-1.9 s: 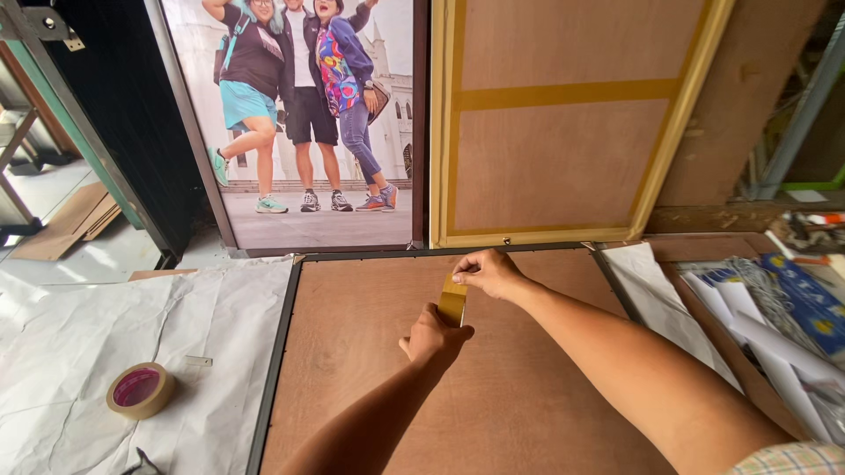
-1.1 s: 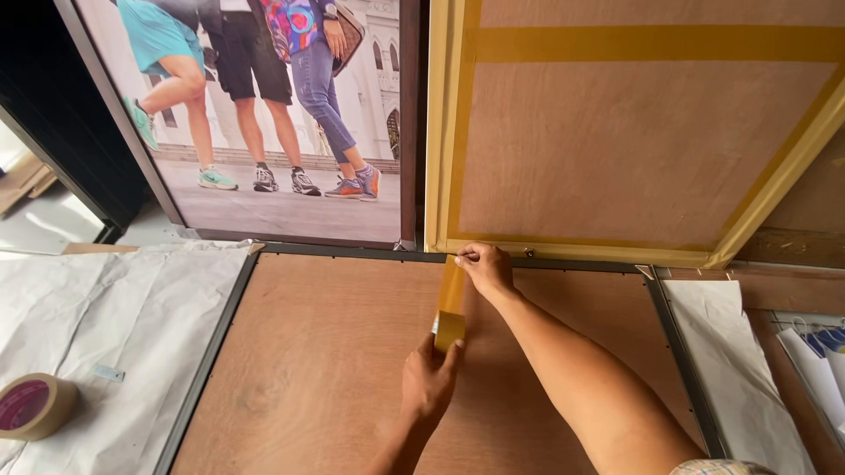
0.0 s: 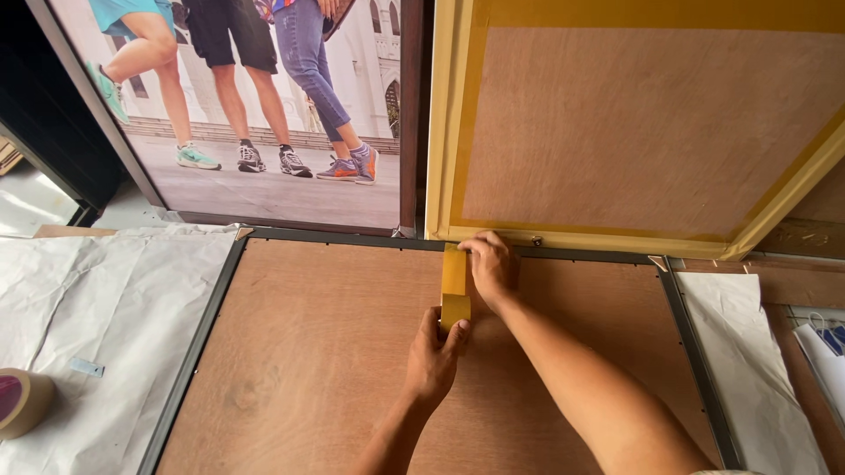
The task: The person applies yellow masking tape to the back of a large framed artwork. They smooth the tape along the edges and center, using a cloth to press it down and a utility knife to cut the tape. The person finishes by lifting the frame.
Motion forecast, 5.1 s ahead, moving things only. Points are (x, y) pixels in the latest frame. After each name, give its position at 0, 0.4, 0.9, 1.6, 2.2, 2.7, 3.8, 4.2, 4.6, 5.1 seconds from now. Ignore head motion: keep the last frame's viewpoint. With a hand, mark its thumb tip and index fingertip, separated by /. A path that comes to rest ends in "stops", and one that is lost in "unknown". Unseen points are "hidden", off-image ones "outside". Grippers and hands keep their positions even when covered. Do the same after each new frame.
yellow tape roll: (456, 314) (451, 318) (445, 380) (442, 406) (448, 450) outside outside outside outside outside
left hand: (463, 323)/(457, 324) (458, 325)/(451, 345) (463, 392)/(447, 397) (457, 401)/(449, 403) (468, 454)/(456, 445) outside outside outside outside outside
right hand: (473, 246)/(461, 248) (474, 259)/(452, 247) (490, 297)/(464, 263) (484, 330)/(467, 310) (465, 416)/(457, 401) outside outside outside outside outside

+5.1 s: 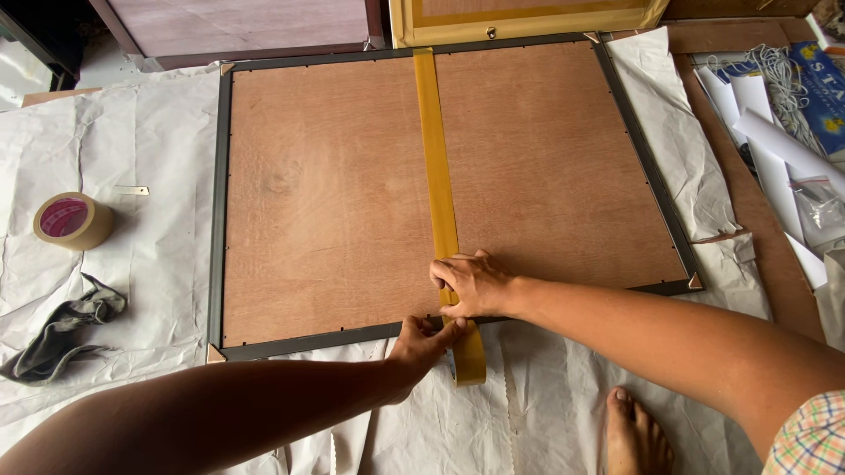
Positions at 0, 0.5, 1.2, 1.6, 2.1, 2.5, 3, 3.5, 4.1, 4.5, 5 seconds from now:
small metal cutter blade: (132, 190) (132, 190) (132, 190) (132, 190) (132, 190) (132, 190) (132, 190) (132, 190) (132, 190) (161, 201) (394, 259)
left hand: (463, 320)/(432, 330) (470, 346)/(437, 339) (425, 341)/(437, 281) (426, 342)/(437, 283) (426, 341)/(440, 284) (424, 342)/(439, 283) (319, 318)/(340, 260) (72, 353)/(82, 337) (134, 249)/(128, 218) (160, 231)/(153, 215) (383, 300)/(381, 293)
right hand: (446, 311)/(444, 285) (452, 314)/(456, 290) (482, 342)/(460, 278) (483, 329)/(466, 280) (437, 320)/(449, 274) (439, 326)/(448, 272) (415, 262)/(405, 235) (138, 304)/(129, 307) (153, 215)/(132, 204) (171, 208)/(169, 199) (402, 260)/(414, 253)

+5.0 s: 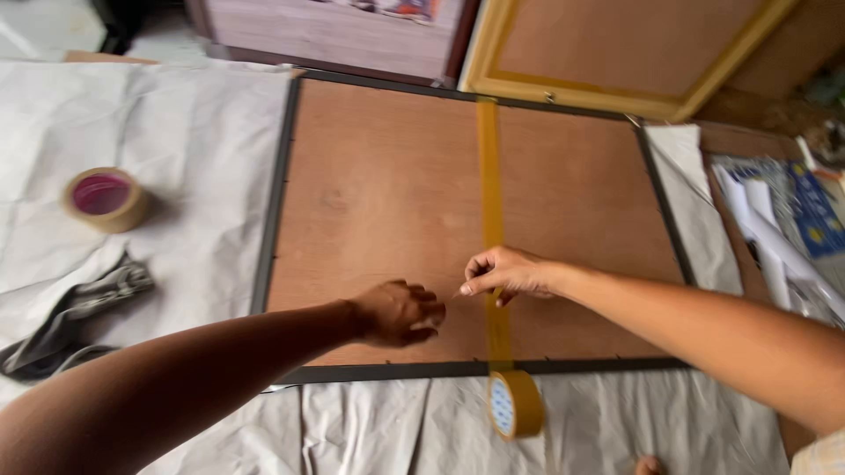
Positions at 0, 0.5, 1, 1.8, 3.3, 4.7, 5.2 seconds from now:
yellow tape roll: (515, 404) (515, 404) (515, 404) (482, 347) (425, 270) stops
small metal cutter blade: (456, 292) (503, 352) (499, 362) (515, 309) (569, 139) (689, 286) (763, 454)
left hand: (434, 331)/(430, 323) (437, 347)/(445, 344) (443, 352)/(451, 350) (476, 317)/(495, 318) (550, 131)/(550, 128) (683, 278)/(668, 282) (741, 438)/(729, 446)
right hand: (462, 293)/(470, 286) (513, 354)/(501, 346) (517, 361)/(510, 363) (523, 319)/(515, 310) (563, 135)/(553, 137) outside outside/(748, 454)

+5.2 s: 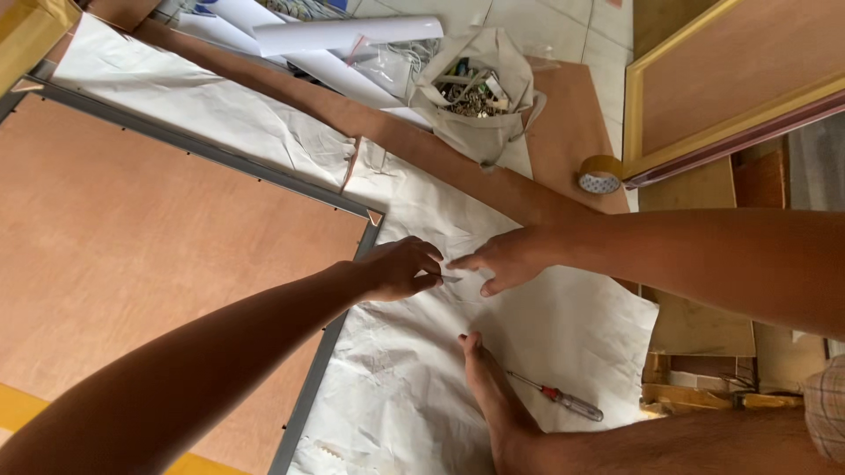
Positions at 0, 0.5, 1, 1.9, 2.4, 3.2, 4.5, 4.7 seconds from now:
small metal cutter blade: (449, 278) (22, 360) outside outside outside outside hidden hidden
left hand: (434, 278)/(438, 286) (15, 377)/(9, 374) outside outside outside outside outside outside
right hand: (485, 293)/(452, 269) (242, 260)/(189, 248) outside outside outside outside outside outside

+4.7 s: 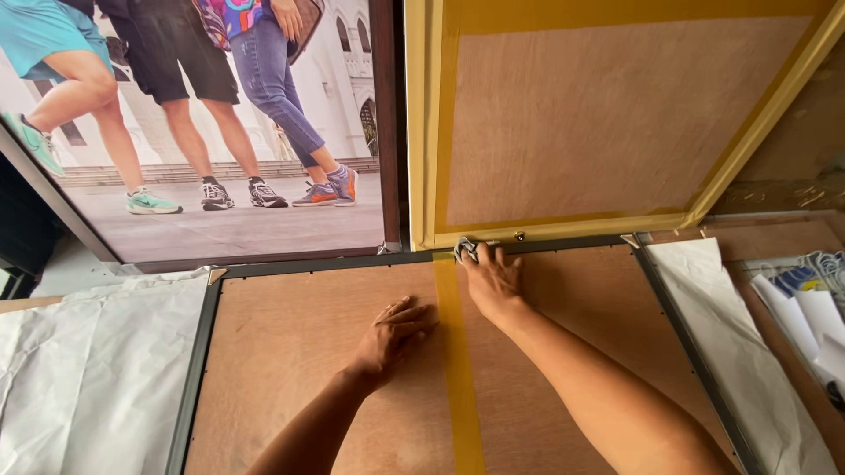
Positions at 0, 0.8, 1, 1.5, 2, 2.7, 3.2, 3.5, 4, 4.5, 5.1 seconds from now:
yellow tape roll: outside outside outside outside outside outside outside outside (457, 470) outside outside
grey cloth rag: (467, 251) outside (459, 439) outside (450, 315) (418, 298) (436, 313) stops
small metal cutter blade: hidden (418, 413) (432, 431) outside (431, 342) (401, 343) stops
left hand: (428, 334)/(428, 327) (407, 422)/(409, 420) (427, 434)/(427, 425) outside (424, 344)/(415, 361) (397, 353)/(391, 343) outside outside outside outside outside
right hand: (477, 271)/(463, 259) outside (493, 448)/(441, 449) outside (465, 330)/(443, 328) (420, 313)/(410, 302) outside/(374, 459) outside/(407, 449) (460, 429)/(453, 432) outside outside

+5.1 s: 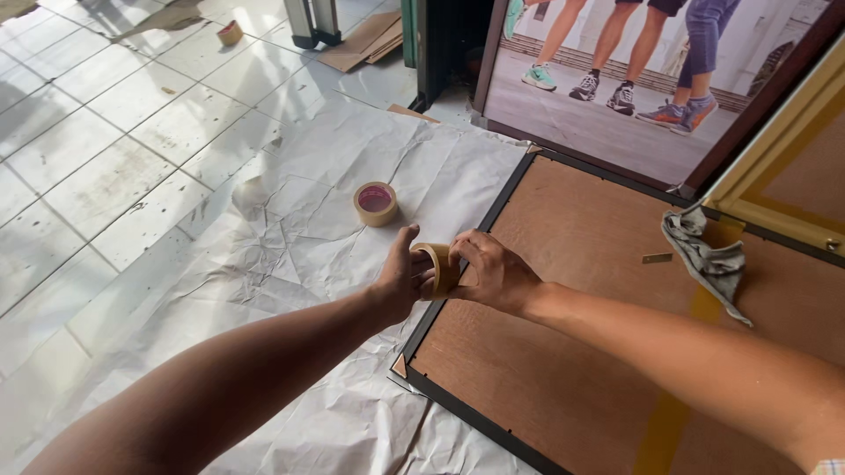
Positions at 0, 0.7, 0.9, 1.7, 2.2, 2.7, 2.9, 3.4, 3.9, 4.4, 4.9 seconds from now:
yellow tape roll: (434, 270) (702, 376) (728, 403) (729, 386) (798, 418) (745, 374) (746, 377) (745, 391) (739, 400) outside outside
left hand: (421, 222)/(433, 254) (716, 350)/(705, 363) (745, 370)/(732, 381) (738, 354)/(742, 361) outside/(844, 467) (779, 434)/(783, 417) (780, 434)/(789, 422) (777, 444)/(775, 429) (761, 431)/(738, 426) outside outside
right hand: (446, 294)/(454, 264) (716, 411)/(743, 393) (726, 436)/(772, 411) (704, 428)/(753, 336) (803, 467)/outside (764, 422)/(810, 424) (757, 417)/(806, 419) (795, 440)/(832, 447) (803, 425)/(807, 398) outside outside

